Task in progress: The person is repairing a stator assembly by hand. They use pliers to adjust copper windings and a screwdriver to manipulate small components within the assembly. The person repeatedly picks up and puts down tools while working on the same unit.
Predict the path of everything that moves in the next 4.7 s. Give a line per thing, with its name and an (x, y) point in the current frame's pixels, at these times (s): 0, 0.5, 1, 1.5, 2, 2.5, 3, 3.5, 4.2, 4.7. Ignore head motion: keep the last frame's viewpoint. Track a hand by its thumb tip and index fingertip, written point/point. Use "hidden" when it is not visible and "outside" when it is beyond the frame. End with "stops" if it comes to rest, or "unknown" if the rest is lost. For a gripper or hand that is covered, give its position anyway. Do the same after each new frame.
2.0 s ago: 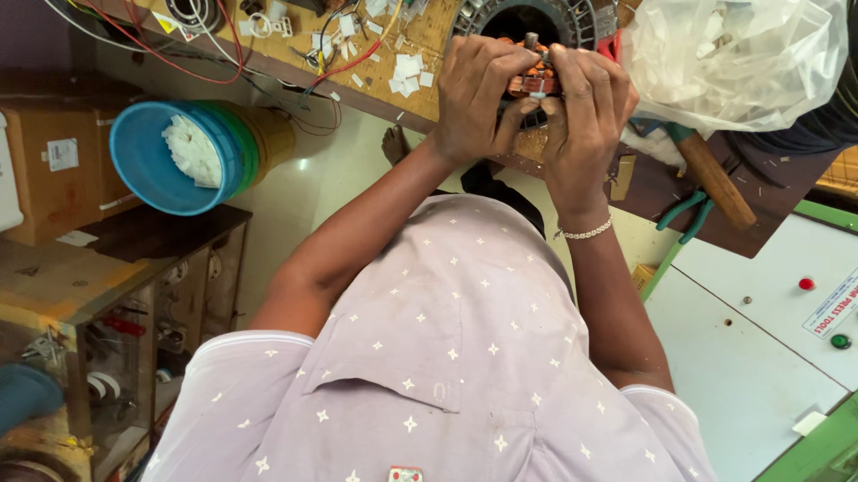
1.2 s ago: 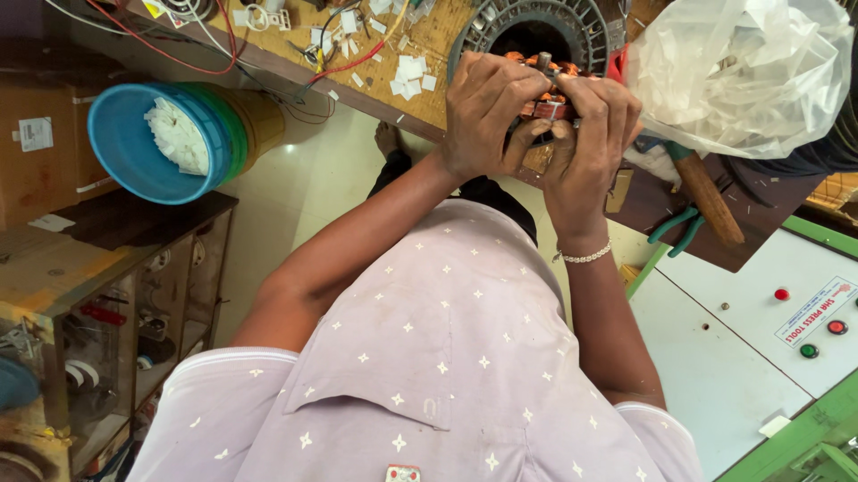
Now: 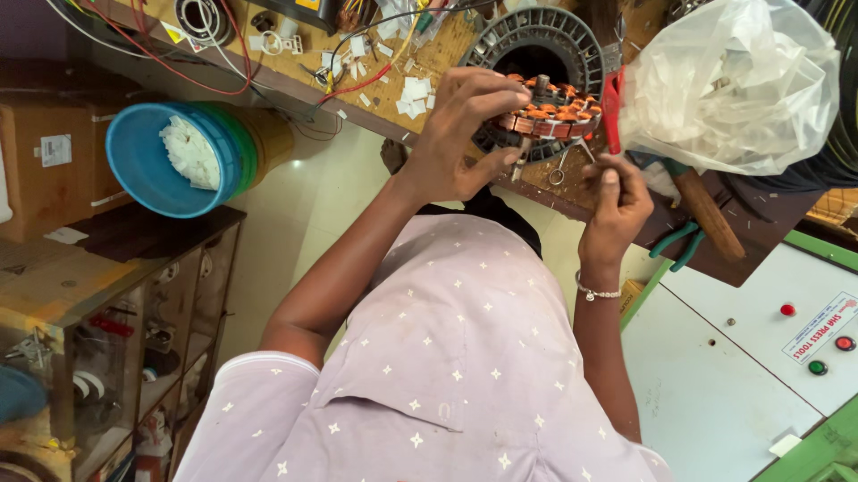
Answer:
copper-wound stator with shaft: (543, 114) (545, 108) (545, 117) (547, 120) (542, 127) (538, 126) (530, 115) (523, 106) (533, 119) (540, 117)
left hand: (520, 152)/(519, 100) (518, 164)/(524, 110) (534, 162)/(545, 129) (541, 155)/(545, 118) (530, 155)/(540, 124) (529, 159)/(537, 120) (539, 145)/(562, 119) (540, 138)/(554, 113) (527, 149)/(532, 105) (533, 153)/(545, 94)
right hand: (609, 169)/(601, 158) (602, 171)/(596, 162) (610, 174)/(603, 166) (655, 126)/(631, 122) (608, 46)/(579, 58) (603, 47)/(576, 64) (598, 47)/(572, 61) (588, 43)/(562, 60) (594, 108)/(587, 99) (552, 136)/(541, 112)

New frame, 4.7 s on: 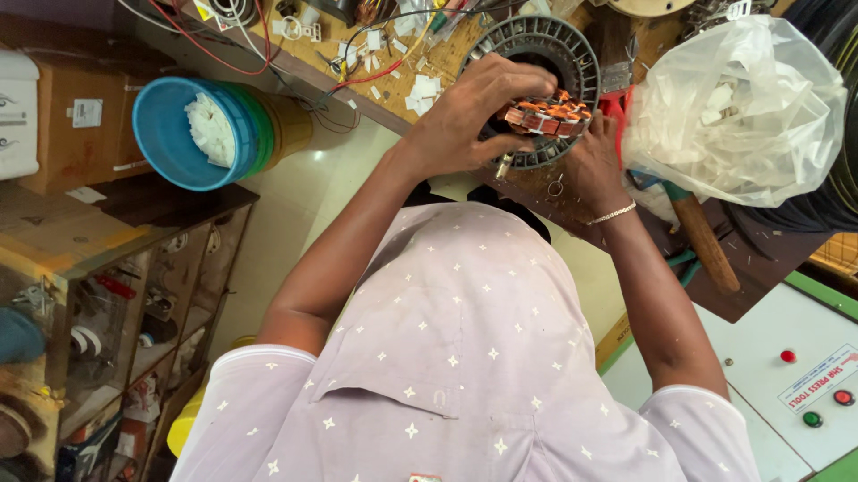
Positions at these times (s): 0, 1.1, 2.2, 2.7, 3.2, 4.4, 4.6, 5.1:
green-handled screwdriver: hidden (629, 171) (617, 162) (591, 176) (605, 165) (630, 147) (627, 135) (626, 120)
left hand: (531, 150)/(545, 90) (539, 143)/(563, 101) (544, 139)/(563, 98) (549, 125)/(565, 93) (551, 131)/(564, 93) (544, 143)/(563, 103) stops
right hand: (554, 141)/(545, 116) (623, 167)/(704, 166) (612, 161)/(662, 164) (571, 153)/(579, 144) (581, 156)/(592, 141) (611, 137)/(622, 122) (603, 122)/(616, 102) (598, 109)/(618, 82)

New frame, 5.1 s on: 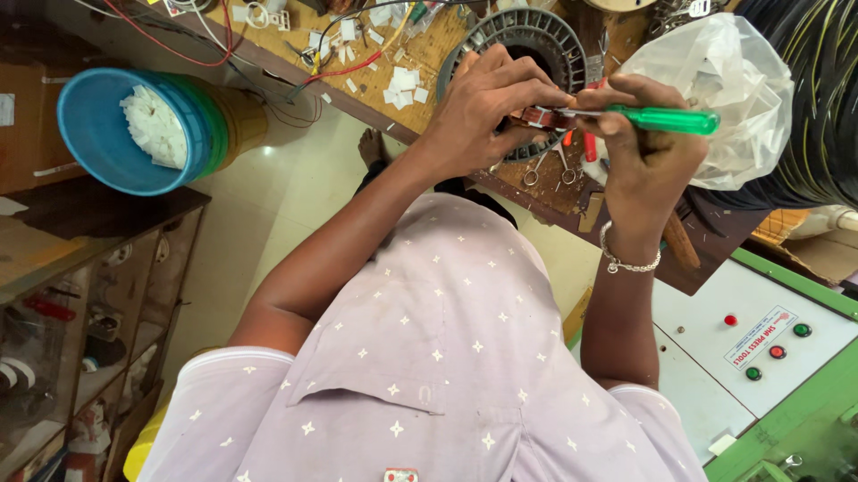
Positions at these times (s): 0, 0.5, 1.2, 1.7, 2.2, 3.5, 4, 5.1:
copper-wound stator with shaft: (536, 114) (538, 112) (573, 127) (587, 133) (573, 140) (537, 122) stops
green-handled screwdriver: (633, 118) (602, 151) (600, 48) hidden hidden hidden hidden hidden
long steel scissors: (555, 145) (555, 145) (555, 145) hidden hidden (552, 188) (595, 227) (525, 155)
small white insulation paper piece: hidden hidden hidden hidden hidden (404, 97) (477, 100) (526, 110)
left hand: (542, 139)/(567, 100) (512, 123)/(540, 68) (539, 133)/(582, 88) (542, 134)/(581, 99) (548, 146)/(572, 133) (404, 107)/(404, 89) (468, 101)/(476, 78) (523, 94)/(526, 91)
right hand: (604, 107)/(621, 80) (596, 137)/(586, 137) (561, 171)/(575, 144) (562, 147)/(562, 141) (567, 144)/(564, 156) (532, 215)/(567, 192) (526, 244)/(534, 226) (487, 253)/(483, 214)

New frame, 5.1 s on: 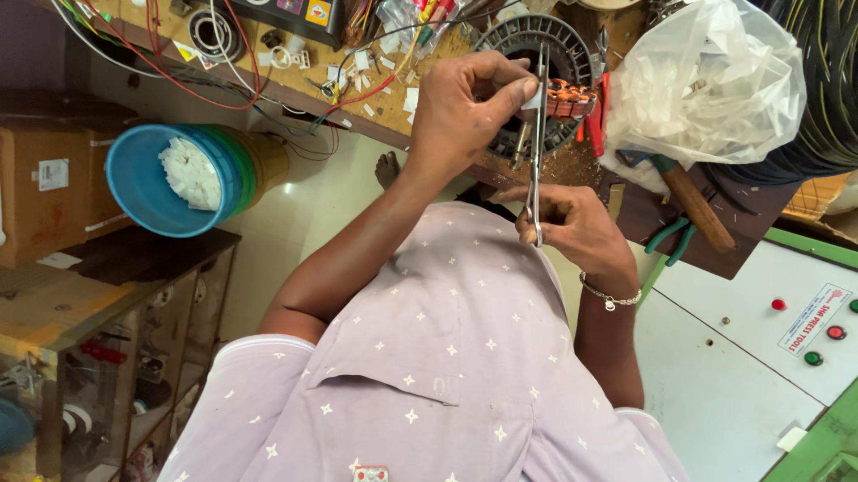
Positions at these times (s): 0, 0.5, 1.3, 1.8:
long steel scissors: (539, 141) (591, 120) (535, 134) (529, 134)
small white insulation paper piece: (534, 96) (523, 66) (531, 90) (519, 89)
left hand: (529, 82)/(532, 79) (511, 72)/(514, 67) (521, 83)/(527, 73) (514, 73)/(516, 75)
right hand: (513, 237)/(506, 202) (532, 215)/(527, 179) (498, 243)/(492, 198) (505, 233)/(499, 212)

